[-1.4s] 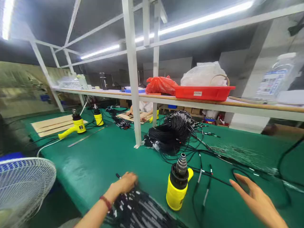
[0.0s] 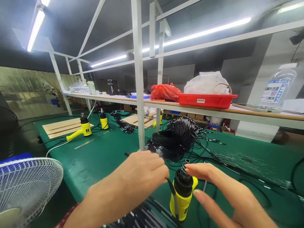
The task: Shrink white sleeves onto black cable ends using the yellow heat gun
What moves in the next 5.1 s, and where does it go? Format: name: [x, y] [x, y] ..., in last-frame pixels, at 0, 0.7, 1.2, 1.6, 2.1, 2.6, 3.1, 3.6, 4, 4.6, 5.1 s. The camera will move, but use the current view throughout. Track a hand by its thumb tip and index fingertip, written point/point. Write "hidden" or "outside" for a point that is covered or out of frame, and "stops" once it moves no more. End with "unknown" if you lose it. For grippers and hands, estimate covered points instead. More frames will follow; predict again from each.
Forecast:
black cable with white sleeve: [171, 187] [192, 168] [193, 160] [192, 159] [191, 158] [192, 158] [192, 158] [192, 159] [191, 158] [191, 158] [205, 185]
left hand: [164, 176]/[161, 185] [183, 170]/[178, 172] [180, 153]/[173, 165] [181, 152]/[176, 163] [181, 153]/[177, 162] [180, 151]/[177, 162] [181, 152]/[180, 159] [181, 152]/[180, 154] [180, 153]/[179, 158] [182, 151]/[177, 160] [139, 178]/[145, 175]

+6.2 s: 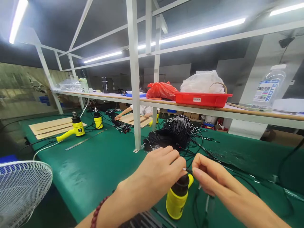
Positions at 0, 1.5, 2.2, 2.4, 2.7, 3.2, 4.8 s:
black cable with white sleeve: [189, 171] [187, 158] stops
left hand: [186, 171]/[178, 175] [177, 156]/[175, 159] [176, 155]/[175, 159] [175, 151]/[173, 163] [176, 154]/[176, 158] [177, 154]/[177, 159] [177, 150]/[171, 163]
right hand: [192, 169]/[196, 182] [190, 157]/[192, 166] [190, 159]/[191, 167] [191, 157]/[192, 167] [191, 158]/[192, 165] [191, 158]/[192, 166] [192, 157]/[194, 171]

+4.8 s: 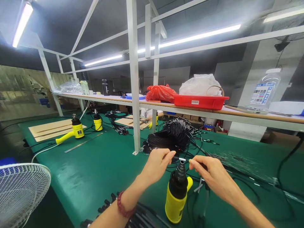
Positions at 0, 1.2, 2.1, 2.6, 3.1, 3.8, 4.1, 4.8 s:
black cable with white sleeve: [186, 160] [191, 193] stops
black cable with white sleeve: hidden hidden [177, 185] [185, 173] [186, 162] stops
right hand: [190, 160]/[193, 173] [223, 187]/[217, 185] [196, 188]/[190, 186] [190, 172]/[198, 183] [188, 159]/[196, 167] [187, 159]/[195, 166] [188, 159]/[191, 169] [190, 159]/[191, 170]

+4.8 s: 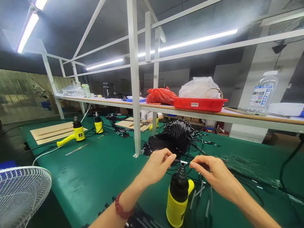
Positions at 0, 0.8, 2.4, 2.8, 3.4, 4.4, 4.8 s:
black cable with white sleeve: hidden hidden hidden hidden [186, 172] [187, 163] [187, 163]
left hand: [176, 155]/[173, 164] [173, 153]/[169, 167] [141, 190]/[143, 189] unknown

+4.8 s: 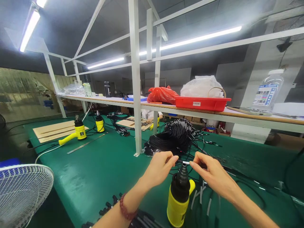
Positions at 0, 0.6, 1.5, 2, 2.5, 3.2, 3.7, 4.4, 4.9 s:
black cable with white sleeve: [189, 163] [189, 163] [188, 164] [189, 165] [188, 164] [188, 164] [189, 164] [188, 163] [206, 160]
left hand: [178, 156]/[173, 168] [177, 156]/[175, 170] [177, 156]/[174, 167] [178, 156]/[174, 169] [177, 155]/[176, 166] [176, 156]/[175, 164] [176, 153]/[169, 168] [177, 154]/[174, 166] [165, 158]/[167, 160]
right hand: [190, 160]/[199, 170] [190, 162]/[194, 174] [192, 164]/[193, 172] [192, 165]/[194, 173] [192, 164]/[193, 173] [192, 164]/[195, 174] [192, 166]/[198, 177] [191, 164]/[197, 177] [208, 165]/[211, 173]

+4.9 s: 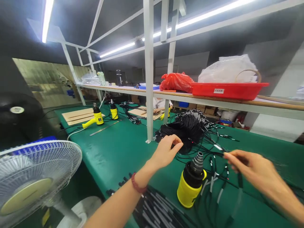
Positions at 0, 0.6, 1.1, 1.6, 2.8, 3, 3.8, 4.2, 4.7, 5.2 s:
black cable with white sleeve: [223, 151] [214, 172] hidden hidden hidden hidden hidden hidden hidden hidden
black cable with white sleeve: hidden [146, 181] [200, 165] [211, 159] [206, 152] stops
left hand: [179, 145]/[180, 147] [144, 179]/[145, 180] [197, 164]/[191, 167] [196, 158]/[194, 157] [194, 147]/[189, 151] [194, 147]/[190, 151] [194, 143]/[189, 151] [195, 145]/[191, 152] [195, 147]/[192, 149] [194, 147]/[192, 152]
right hand: [226, 156]/[228, 164] [249, 179]/[248, 181] [225, 179]/[210, 159] unknown

